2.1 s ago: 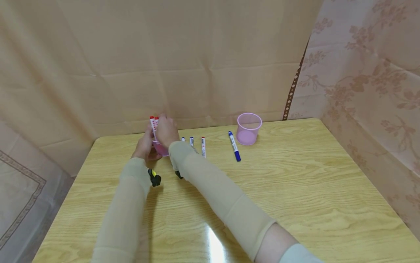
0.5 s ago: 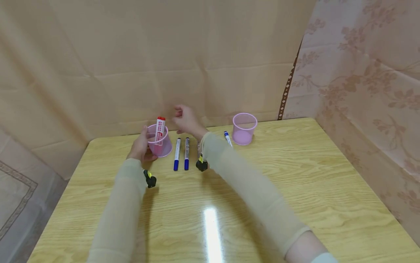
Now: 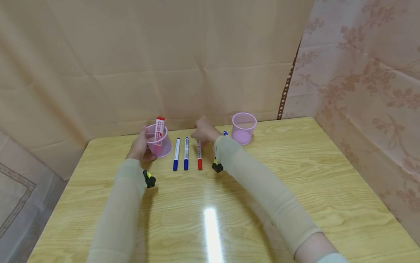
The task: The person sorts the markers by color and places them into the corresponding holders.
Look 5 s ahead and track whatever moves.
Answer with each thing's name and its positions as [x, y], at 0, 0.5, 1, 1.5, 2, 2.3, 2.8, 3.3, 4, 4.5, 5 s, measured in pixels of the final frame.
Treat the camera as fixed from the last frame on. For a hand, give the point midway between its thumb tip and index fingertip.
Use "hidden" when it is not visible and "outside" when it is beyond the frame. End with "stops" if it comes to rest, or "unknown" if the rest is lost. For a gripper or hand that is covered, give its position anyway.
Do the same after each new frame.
right hand: [194, 132] [199, 144] [198, 148] [197, 148] [197, 147] [197, 147] [200, 147] [201, 147] [202, 146] [201, 147] [198, 145]

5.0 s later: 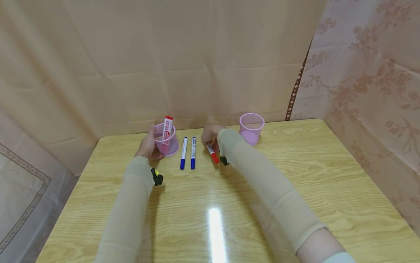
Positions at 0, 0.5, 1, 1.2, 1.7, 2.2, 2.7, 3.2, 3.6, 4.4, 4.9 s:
white marker with red cap: [211, 150] [202, 148] [196, 148] [193, 145] [188, 142] [180, 135] [173, 129] [172, 123] [169, 120] [168, 119] [165, 123]
right hand: [206, 144] [195, 144] [189, 142] [185, 141] [179, 133] [174, 122] [172, 115] [171, 109] [170, 106] [168, 107] [165, 110]

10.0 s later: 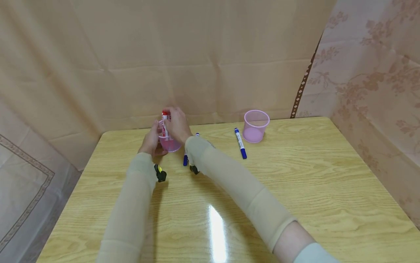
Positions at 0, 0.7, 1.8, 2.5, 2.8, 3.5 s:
right hand: [165, 115] [166, 114] [172, 118] [175, 121] stops

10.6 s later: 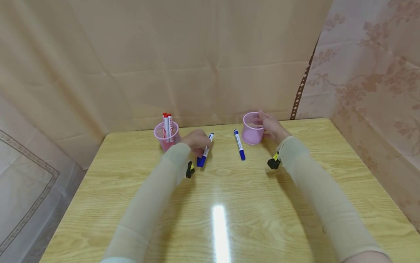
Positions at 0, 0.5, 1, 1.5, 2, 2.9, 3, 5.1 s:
white marker with blue cap: [207, 150] [216, 147] [222, 147] [227, 145] [233, 137] [243, 126] [245, 126] [249, 114]
left hand: [211, 148] [223, 142] [226, 141] [230, 138] [235, 128] [244, 116] [245, 114] [245, 99]

